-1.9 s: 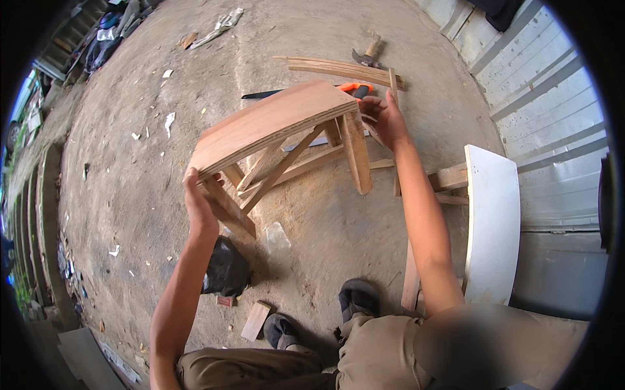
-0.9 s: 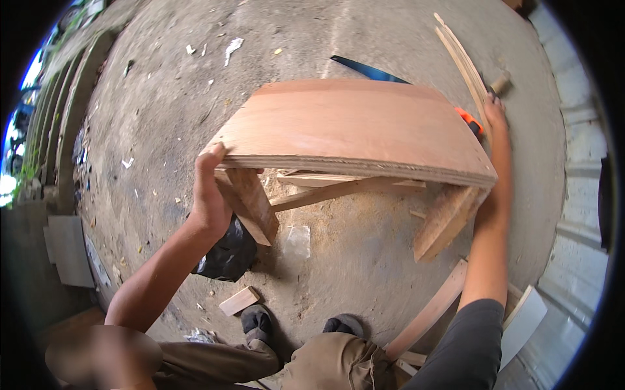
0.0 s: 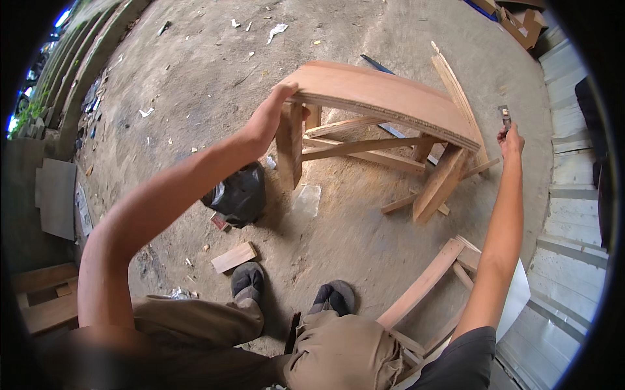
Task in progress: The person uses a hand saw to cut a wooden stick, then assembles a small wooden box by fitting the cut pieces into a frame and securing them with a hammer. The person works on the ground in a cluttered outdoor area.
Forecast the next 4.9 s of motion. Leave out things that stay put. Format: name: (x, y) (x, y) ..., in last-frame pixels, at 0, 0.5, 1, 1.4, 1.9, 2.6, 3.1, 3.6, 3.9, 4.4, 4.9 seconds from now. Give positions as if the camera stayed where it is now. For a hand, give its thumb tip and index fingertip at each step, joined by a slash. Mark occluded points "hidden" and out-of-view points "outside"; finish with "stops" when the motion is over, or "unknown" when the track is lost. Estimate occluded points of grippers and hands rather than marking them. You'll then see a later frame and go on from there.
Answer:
small wooden stool with plywood top: (376, 122) (384, 127) (380, 121) (372, 115) (364, 130) (377, 134) (378, 129) (374, 133) (374, 137) (381, 145) (381, 145)
claw hammer with wooden handle: (506, 121) (583, 148) (337, 269) (337, 262) (403, 244) (415, 280) (380, 250) (384, 256) (384, 256) (379, 248) (427, 269)
left hand: (288, 85)/(301, 98) (310, 65)/(325, 88) (277, 77)/(324, 104) (312, 107)/(325, 123) (386, 209)/(382, 179) (345, 181)/(390, 157) (342, 177)/(394, 151) (340, 178)/(396, 162) (346, 180)/(403, 169) (349, 196)/(398, 166) (340, 181)/(398, 152)

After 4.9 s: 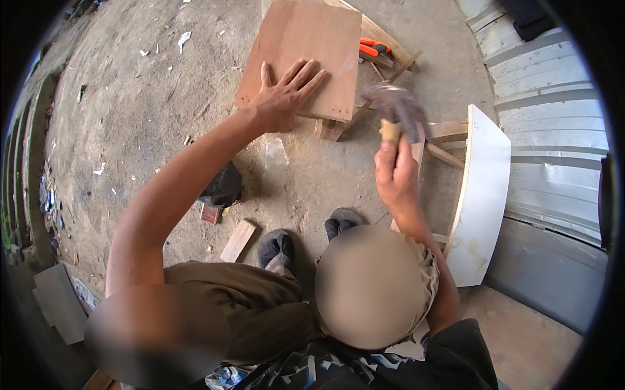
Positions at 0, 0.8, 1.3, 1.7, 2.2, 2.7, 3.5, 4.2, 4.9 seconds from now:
small wooden stool with plywood top: (303, 63) (303, 63) (303, 63) (308, 53) (299, 41) (280, 49) (301, 50) (282, 30) (283, 34)
claw hammer with wooden handle: (393, 129) (374, 130) (398, 127) (361, 171) stops
left hand: (291, 120)/(324, 71) (299, 119)/(324, 71) (285, 105)/(323, 68) (288, 51)/(332, 22) (285, 16)/outside (273, 7)/outside (246, 75)/(259, 78) (227, 70)/(249, 65) (267, 107)/(261, 104)
right hand: (384, 140)/(380, 142) (375, 136)/(384, 144) (394, 135)/(380, 146) (356, 175)/(373, 165) (326, 58)/(345, 49) (339, 49)/(354, 41) (411, 64)/(379, 55) (310, 92)/(336, 80) (313, 91)/(329, 90)

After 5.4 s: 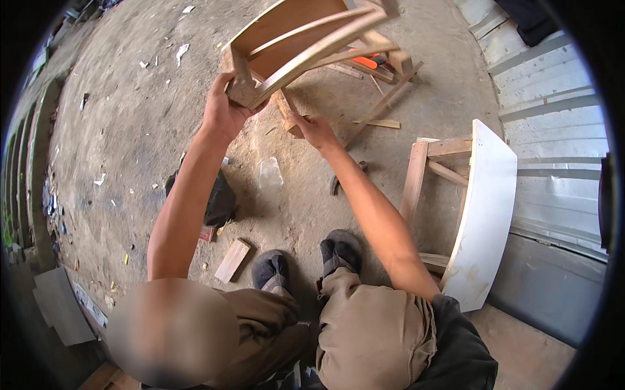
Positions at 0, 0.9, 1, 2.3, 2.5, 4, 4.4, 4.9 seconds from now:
small wooden stool with plywood top: (303, 51) (293, 63) (295, 61) (291, 92) stops
thin light wooden strip: (379, 107) (415, 142) (425, 129) (303, 137) (304, 137) (302, 138) (303, 140) (310, 135)
left hand: (230, 71)/(248, 75) (208, 46)/(222, 51) (210, 43)/(224, 48) (238, 140)/(244, 143) (241, 145)/(245, 147) (231, 143)/(234, 146) (237, 154)/(233, 148) (240, 151)/(237, 144)
right hand: (290, 115)/(294, 129) (404, 139)/(407, 140) (408, 142)/(409, 145) (350, 136)/(366, 120) (350, 137)/(362, 121) (363, 136)/(372, 130) (364, 139)/(368, 129) (371, 140)/(376, 129)

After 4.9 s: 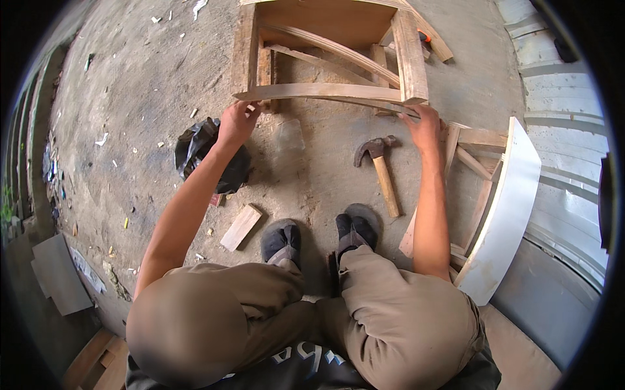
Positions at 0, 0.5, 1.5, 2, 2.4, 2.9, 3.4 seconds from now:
small wooden stool with plywood top: (330, 51) (330, 51) (345, 55) (375, 56) (359, 57) stops
thin light wooden strip: (342, 100) (330, 102) (374, 132) stops
long dark wooden stick: (333, 273) (333, 273) (333, 273) (333, 273) (333, 273) (342, 331) (350, 269)
left hand: (260, 110)/(257, 102) (258, 110)/(252, 103) (265, 36)/(277, 58) (303, 18)/(310, 39) (415, 159)/(421, 152) (305, 265)/(322, 257) (296, 177)/(266, 172)
right hand: (401, 116)/(408, 105) (401, 114)/(402, 106) (431, 67)/(423, 75) (446, 130)/(453, 128) (413, 261)/(416, 255) (322, 281)/(325, 282) (343, 271)/(355, 268)

